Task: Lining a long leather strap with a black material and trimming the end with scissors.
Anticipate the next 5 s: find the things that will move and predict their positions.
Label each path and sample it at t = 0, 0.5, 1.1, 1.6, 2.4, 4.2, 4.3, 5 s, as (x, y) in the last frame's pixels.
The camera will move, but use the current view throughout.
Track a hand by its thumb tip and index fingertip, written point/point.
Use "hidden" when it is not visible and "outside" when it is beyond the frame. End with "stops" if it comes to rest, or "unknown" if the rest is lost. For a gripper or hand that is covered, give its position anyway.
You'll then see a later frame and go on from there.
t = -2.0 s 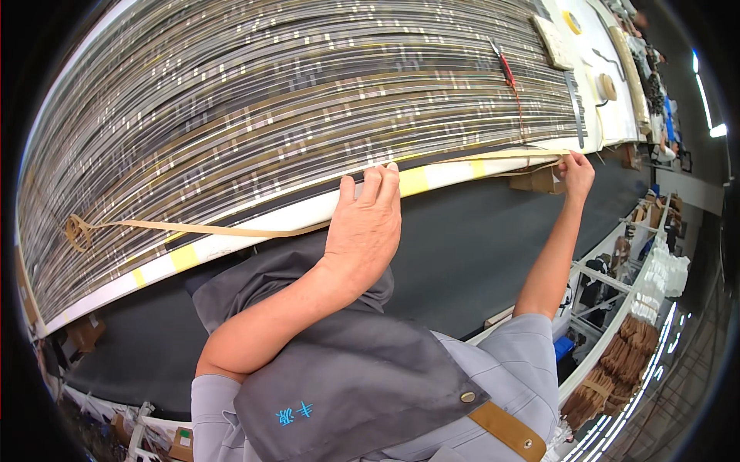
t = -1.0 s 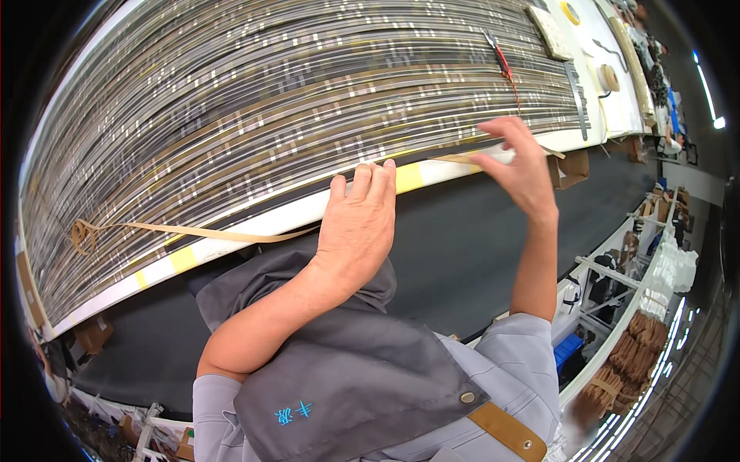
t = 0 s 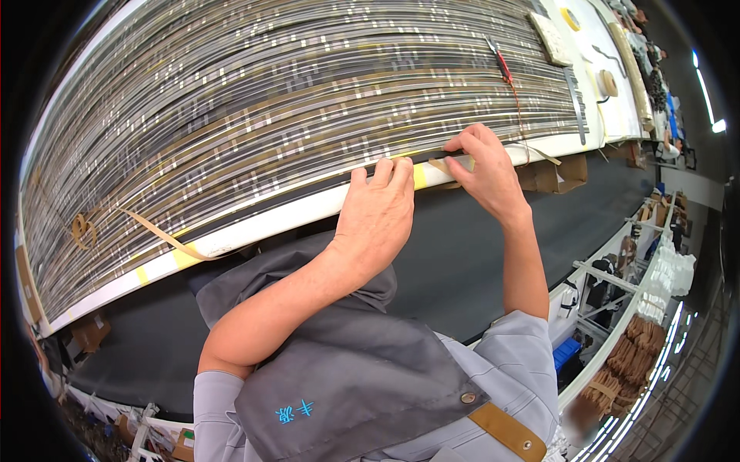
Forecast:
red-handled thread scissors: (501, 62) (501, 62) (501, 62) (501, 62) (495, 51) (475, 243) (473, 241) (439, 204)
black adhesive lining strip: (430, 155) (435, 154) (436, 155) (434, 156) (449, 157) (470, 174) (470, 174) (478, 161)
tan backing paper strip: (179, 245) (179, 245) (179, 245) (179, 245) (179, 245) (158, 241) stops
left hand: (394, 200)/(405, 158) (395, 197)/(411, 157) (395, 196)/(414, 157) (397, 194)/(416, 156) (395, 194)/(411, 155) (442, 157)/(445, 152) (443, 158)/(447, 153) (456, 152)/(458, 151)
right hand: (452, 159)/(454, 149) (459, 155)/(465, 149) (452, 161)/(460, 152) (441, 169)/(448, 168) (490, 59)/(497, 64) (465, 249)/(464, 232) unknown

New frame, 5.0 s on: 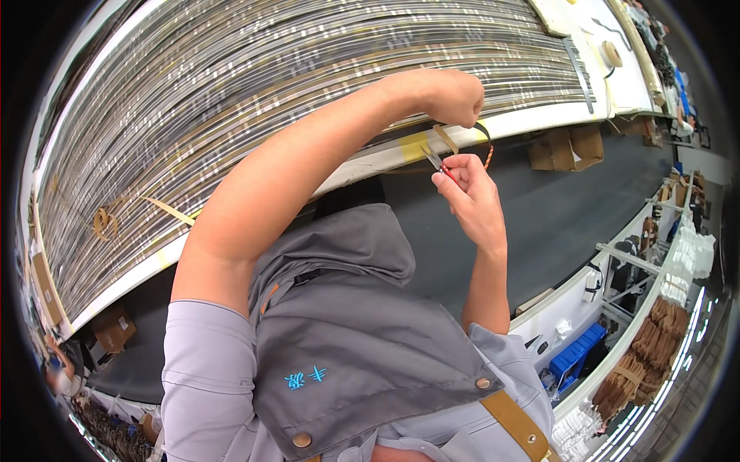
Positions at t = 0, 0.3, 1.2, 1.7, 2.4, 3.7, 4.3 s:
red-handled thread scissors: (442, 166) (442, 157) (439, 147) (438, 144) (436, 143) (549, 73) (518, 57)
black adhesive lining strip: (481, 127) (478, 124) (477, 125) (477, 125) (477, 125) (478, 152) (470, 213)
tan backing paper strip: (171, 210) (169, 211) (171, 211) (172, 211) (171, 211) (187, 213) (198, 225)
left hand: (457, 120)/(460, 120) (455, 116)/(462, 120) (457, 119)/(460, 123) (456, 120)/(460, 123) (454, 119)/(459, 124) (473, 149)/(466, 157) (408, 269)/(404, 268)
right hand: (435, 175)/(445, 169) (433, 161)/(446, 157) (432, 153)/(445, 150) (433, 149)/(444, 147) (431, 149)/(443, 146) (550, 63)/(550, 58) (461, 76)/(476, 79)

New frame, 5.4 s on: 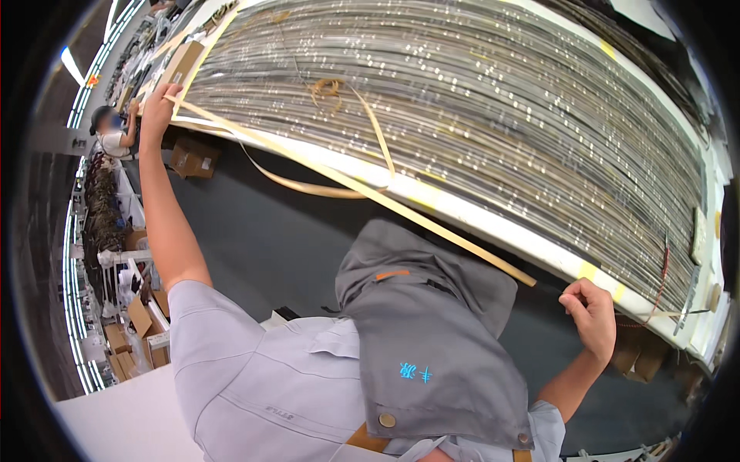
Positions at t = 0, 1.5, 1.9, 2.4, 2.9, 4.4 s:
black adhesive lining strip: (552, 292) (506, 278) (450, 258) (456, 238) (452, 234) (399, 229)
tan backing paper strip: (330, 173) (402, 223) (342, 154) (331, 142) (332, 147) (325, 152)
right hand: (562, 298)/(567, 299) (519, 282)/(523, 286) (471, 272)/(477, 273) (471, 243)/(474, 253) (447, 246)/(464, 239) (408, 229)/(407, 224)

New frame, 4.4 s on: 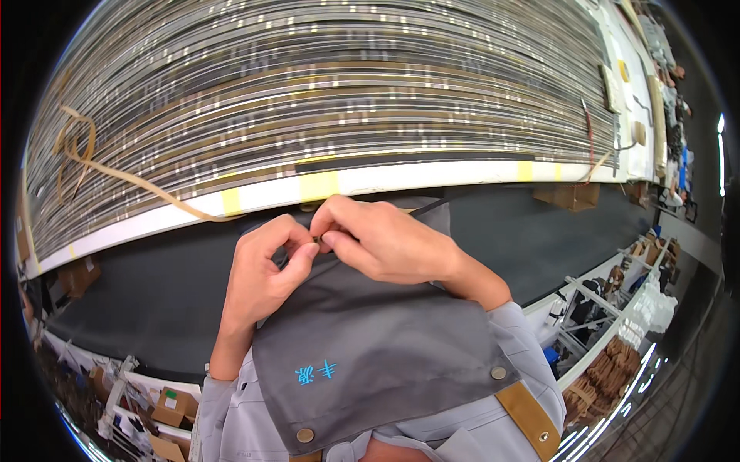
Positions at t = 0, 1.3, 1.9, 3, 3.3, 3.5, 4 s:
black adhesive lining strip: (320, 243) (347, 225) (354, 176) (326, 153) (319, 154) stops
left hand: (313, 246)/(309, 246) (338, 228)/(331, 223) (287, 182)/(294, 160) (290, 164)/(291, 154) (291, 158)/(292, 153) stops
right hand: (331, 239)/(325, 231) (357, 222)/(352, 214) (372, 179)/(376, 180) (351, 142)/(363, 149) (338, 147)/(351, 152) (332, 147)/(346, 153) (331, 146)/(345, 152)

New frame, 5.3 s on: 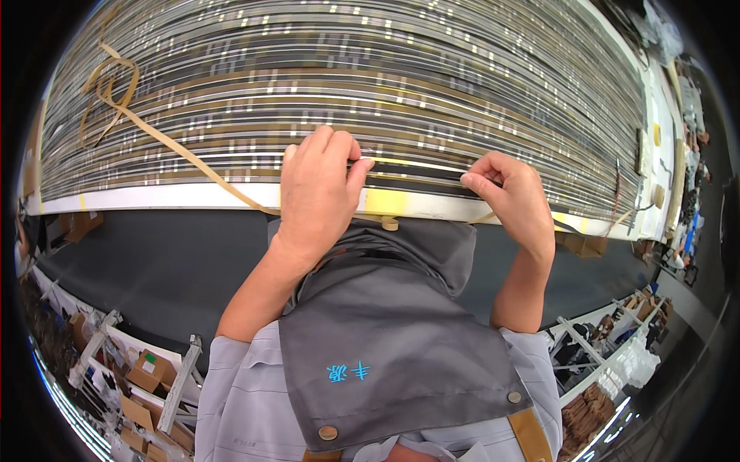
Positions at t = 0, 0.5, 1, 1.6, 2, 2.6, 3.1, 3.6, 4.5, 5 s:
black adhesive lining strip: (416, 172) (415, 172) (415, 171) (412, 170) (448, 175) (480, 180) (487, 188) (484, 190) (491, 202) (498, 205)
tan backing paper strip: (220, 180) (220, 180) (220, 180) (220, 180) (220, 180) (220, 180) (242, 180) (459, 248) (297, 168) (297, 168)
left hand: (363, 162)/(352, 160) (361, 163)/(350, 162) (361, 162)/(350, 161) (361, 167)/(355, 164) (425, 216)/(449, 185) (433, 212)/(462, 179) stops
right hand: (465, 177)/(473, 180) (462, 178)/(471, 180) (459, 175)/(469, 178) (458, 174)/(468, 177) (462, 179)/(475, 178) (500, 185)/(506, 186) (482, 211)/(494, 213) (551, 261)/(551, 267) (524, 228)/(534, 225) (529, 234)/(534, 230)

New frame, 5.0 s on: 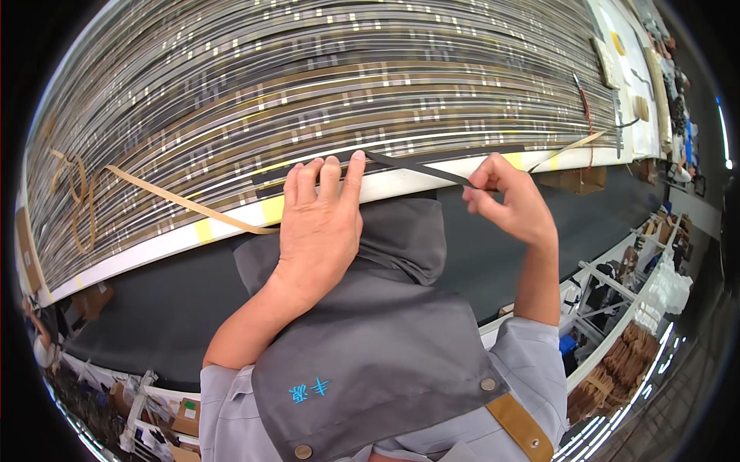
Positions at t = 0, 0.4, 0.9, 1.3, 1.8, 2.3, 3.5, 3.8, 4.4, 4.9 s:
black adhesive lining strip: (422, 169) (420, 156) (414, 147) (412, 146) (411, 147) (411, 146) (468, 145) (500, 145) (473, 147) (480, 144)
tan backing paper strip: (199, 208) (199, 208) (199, 208) (199, 208) (199, 208) (199, 208) (212, 208) (227, 208) (221, 203) (219, 210)
right hand: (477, 189)/(481, 184) (477, 171)/(480, 165) (462, 139)/(468, 142) (458, 138)/(464, 139) (459, 139)/(465, 138) (457, 140)/(466, 139) (486, 147)/(496, 137) (523, 173)/(537, 162) (508, 184)/(517, 188) (552, 205)/(563, 197)

